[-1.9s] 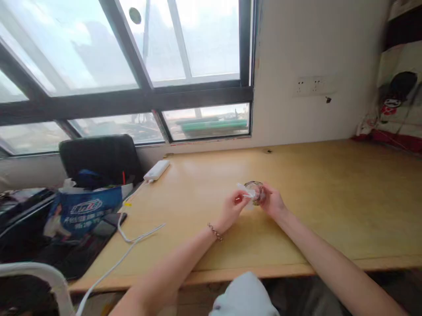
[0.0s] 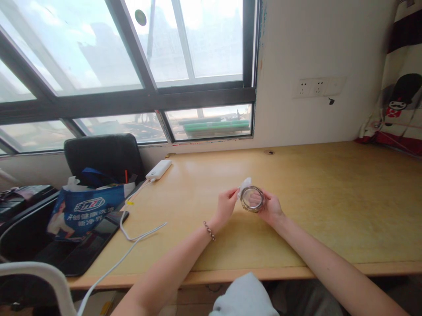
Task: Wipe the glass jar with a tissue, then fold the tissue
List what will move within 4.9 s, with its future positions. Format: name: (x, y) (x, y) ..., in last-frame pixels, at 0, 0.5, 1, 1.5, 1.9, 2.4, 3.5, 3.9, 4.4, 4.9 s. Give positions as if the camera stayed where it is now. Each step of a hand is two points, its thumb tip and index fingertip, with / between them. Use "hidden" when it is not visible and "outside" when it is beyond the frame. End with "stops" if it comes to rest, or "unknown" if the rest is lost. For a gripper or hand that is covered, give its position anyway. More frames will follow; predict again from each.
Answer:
small round glass jar: (253, 198) (254, 195) (254, 190) (250, 190) (249, 189) (249, 191) (250, 189) (257, 183) (252, 187) (246, 190)
white tissue: (245, 186) (241, 199) (247, 204) (249, 182) (241, 194) (243, 181) (249, 188) (238, 184) (242, 196) (238, 198)
left hand: (242, 192)/(246, 192) (247, 196)/(249, 197) (254, 202)/(255, 202) (241, 191)/(247, 188) (236, 187)/(243, 187) (238, 190)/(241, 186) (248, 196)/(252, 201) (233, 186)/(237, 188) (241, 188)/(247, 191) (239, 189)/(243, 190)
right hand: (260, 187)/(261, 197) (264, 185)/(263, 197) (251, 199)/(251, 200) (246, 201)/(246, 193) (245, 203)/(253, 179) (246, 203)/(252, 179) (247, 201)/(253, 179) (251, 194)/(258, 177) (248, 199)/(253, 180) (246, 202)/(246, 189)

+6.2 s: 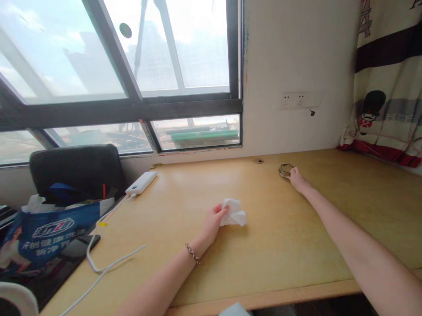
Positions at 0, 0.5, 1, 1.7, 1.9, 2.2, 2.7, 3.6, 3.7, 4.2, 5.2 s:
left hand: (229, 207)/(233, 206) (229, 208)/(233, 207) (226, 205)/(232, 204) (224, 204)/(231, 204) (220, 201)/(226, 201) (229, 207)/(233, 208) (229, 209)/(224, 194) (231, 211)/(233, 208) (229, 209)/(231, 206) (231, 210)/(234, 209) (224, 213)/(228, 211)
right hand: (286, 176)/(289, 173) (287, 176)/(289, 173) (279, 175)/(280, 169) (242, 202)/(241, 200) (244, 203)/(243, 203) (241, 205)/(240, 198) (243, 202)/(244, 194) (246, 197)/(244, 200) (246, 197)/(245, 199) (246, 197)/(244, 198) (250, 195)/(244, 196)

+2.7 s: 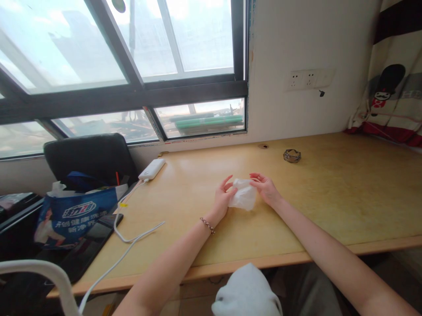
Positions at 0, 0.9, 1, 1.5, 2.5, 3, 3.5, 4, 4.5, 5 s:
white tissue: (243, 194) (247, 191) (245, 190) (245, 187) (246, 187) (249, 184) (245, 192) (239, 182) (244, 186) (246, 187)
left hand: (238, 188)/(232, 176) (240, 190)/(241, 188) (238, 189)/(239, 187) (240, 189)/(242, 189) (233, 192)/(237, 190) (230, 189)/(235, 193) (244, 195)/(246, 185) (240, 193)/(245, 188) (240, 199)/(247, 196) (243, 200)/(247, 199)
right hand: (251, 182)/(251, 175) (253, 178)/(252, 180) (254, 178)/(252, 180) (254, 177)/(252, 179) (258, 176)/(251, 177) (255, 177)/(256, 170) (252, 180)/(253, 173) (257, 172)/(249, 169) (250, 181)/(237, 184) (256, 173)/(246, 172)

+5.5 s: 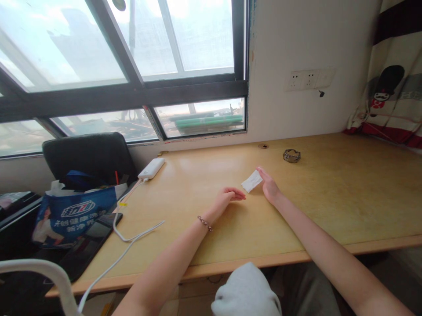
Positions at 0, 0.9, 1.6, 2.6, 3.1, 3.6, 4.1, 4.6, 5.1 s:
white tissue: (252, 181) (252, 183) (300, 178) (306, 180) stops
left hand: (237, 197)/(244, 196) (248, 204)/(252, 194) unknown
right hand: (260, 171)/(256, 168) (249, 188)/(249, 193) (293, 181)/(294, 181) (227, 187)/(226, 174) (230, 193)/(225, 181) (230, 192)/(223, 190) stops

